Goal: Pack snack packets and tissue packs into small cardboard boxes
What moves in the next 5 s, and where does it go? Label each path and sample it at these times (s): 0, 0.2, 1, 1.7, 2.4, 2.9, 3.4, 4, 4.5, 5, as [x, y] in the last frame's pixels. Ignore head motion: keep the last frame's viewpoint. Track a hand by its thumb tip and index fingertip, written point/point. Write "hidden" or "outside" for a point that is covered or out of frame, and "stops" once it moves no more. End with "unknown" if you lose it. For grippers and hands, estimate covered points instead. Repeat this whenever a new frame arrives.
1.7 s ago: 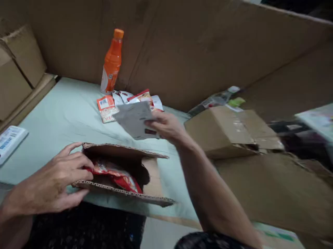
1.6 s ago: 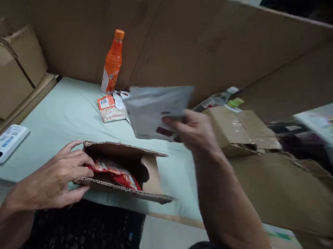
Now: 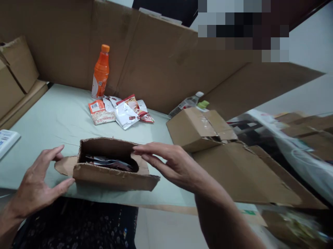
small cardboard box with clear tape: [112, 166] [118, 166] [117, 167] [147, 167] [213, 165] stops
small cardboard box with taped flaps: [8, 90] [8, 90] [8, 90] [8, 90] [8, 90] [33, 106] [59, 122] [112, 147] [113, 144] [113, 149]
red snack bag with food picture: [130, 104] [130, 104] [130, 104] [130, 104] [130, 104] [130, 104] [130, 104] [130, 104] [136, 104] [125, 117]
left hand: [69, 174]/[65, 147] [73, 176]/[66, 151] [83, 164]/[89, 151] [98, 162]/[104, 147] [77, 147]/[78, 136] unknown
right hand: [138, 155]/[127, 152] [139, 159]/[129, 158] [137, 174]/[125, 159] [158, 186]/[152, 162] [167, 169]/[167, 162] [128, 170]/[125, 162] [132, 167]/[129, 159] [146, 122]/[143, 123] [135, 113]/[138, 115] unknown

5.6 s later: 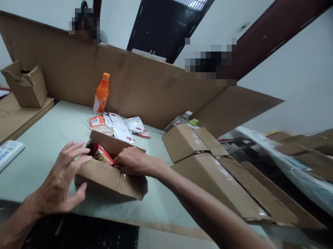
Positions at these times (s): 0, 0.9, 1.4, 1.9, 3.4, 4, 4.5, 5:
small cardboard box with taped flaps: [112, 168] [115, 172] [117, 174] [113, 174] [111, 171] [109, 166] [113, 172] hidden
red snack bag with food picture: [103, 156] [112, 179] stops
white Super Meal pouch: [123, 133] [123, 133] [121, 137] [125, 134] [111, 166] [111, 168] [111, 166] [108, 169]
white Super Meal pouch: [134, 124] [134, 124] [134, 124] [134, 124] [134, 124] [133, 123] [183, 105] [110, 161]
right hand: [121, 165]/[120, 171] [135, 130]/[135, 130] [129, 142]/[132, 142] [127, 135]/[128, 137] [125, 155]/[114, 152] [135, 122]/[138, 122] [165, 133]/[163, 131] [126, 165]/[117, 170]

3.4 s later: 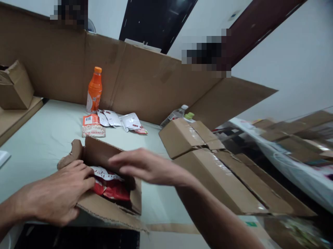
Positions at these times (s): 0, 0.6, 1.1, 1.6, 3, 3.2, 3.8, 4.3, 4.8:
small cardboard box with taped flaps: [107, 183] [104, 175] [109, 185] hidden [109, 178] [108, 175] [109, 174] [109, 178] [109, 178]
white Super Meal pouch: [131, 122] [128, 120] [183, 104] [105, 166] hidden hidden hidden hidden hidden
pink snack packet: [141, 130] [141, 130] [141, 130] [141, 130] [141, 130] [141, 130] [136, 124] [128, 129] [107, 123]
left hand: [74, 204]/[90, 196] [76, 194]/[96, 185] [73, 203]/[93, 191] unknown
right hand: [122, 161]/[110, 158] [130, 119]/[133, 119] [164, 136]/[163, 133] [123, 171]/[114, 176] [132, 209]/[122, 183] [133, 202]/[123, 191] [136, 131]/[136, 127] [122, 134]/[124, 128] [123, 127]/[119, 120]

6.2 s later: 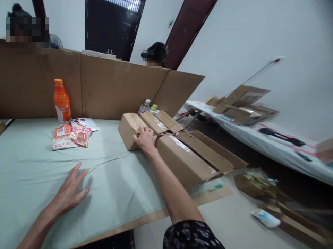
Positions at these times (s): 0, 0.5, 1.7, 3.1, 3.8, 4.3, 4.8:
small cardboard box with torn flaps: outside outside [41, 201] [53, 187] [54, 198] [49, 206] [49, 205]
orange and beige nut packet: [63, 138] [63, 138] [63, 138] [60, 136] [109, 138] [34, 209] [50, 218]
left hand: [83, 188]/[87, 171] outside [13, 213]/[18, 219] [13, 236]/[27, 231] [24, 229]/[33, 229] [18, 234]/[30, 236] [29, 235]/[39, 232]
right hand: [135, 135]/[138, 129] [114, 154]/[115, 151] [108, 159]/[99, 154] [66, 148]/[68, 146] [131, 147]/[131, 144] [81, 189]/[77, 201] [76, 206]/[67, 197]

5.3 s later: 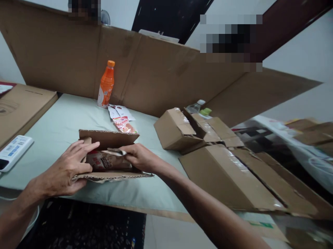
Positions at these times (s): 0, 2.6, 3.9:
small cardboard box with torn flaps: [110, 156] hidden [119, 160]
pink snack packet: [124, 125] [116, 147] [115, 150]
right hand: [127, 158]/[116, 163] [136, 153]/[132, 154] unknown

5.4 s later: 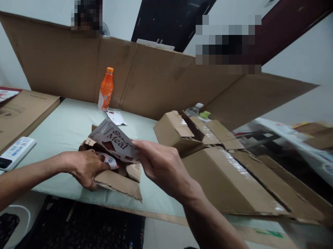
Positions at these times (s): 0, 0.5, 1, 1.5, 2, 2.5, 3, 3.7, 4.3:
small cardboard box with torn flaps: hidden [113, 165] [111, 155] [114, 157] [111, 158] [129, 161] [196, 165] [200, 174] [200, 174]
white Super Meal pouch: [114, 140] [107, 147] [108, 149] [108, 149] hidden hidden hidden hidden hidden
right hand: [138, 150]/[127, 151] [125, 154]/[119, 156] [124, 148]/[118, 146] [138, 155]/[133, 155] [124, 180]/[122, 152] [146, 189]/[140, 162] [207, 178]/[207, 167] [130, 184]/[128, 173] [129, 184]/[129, 174]

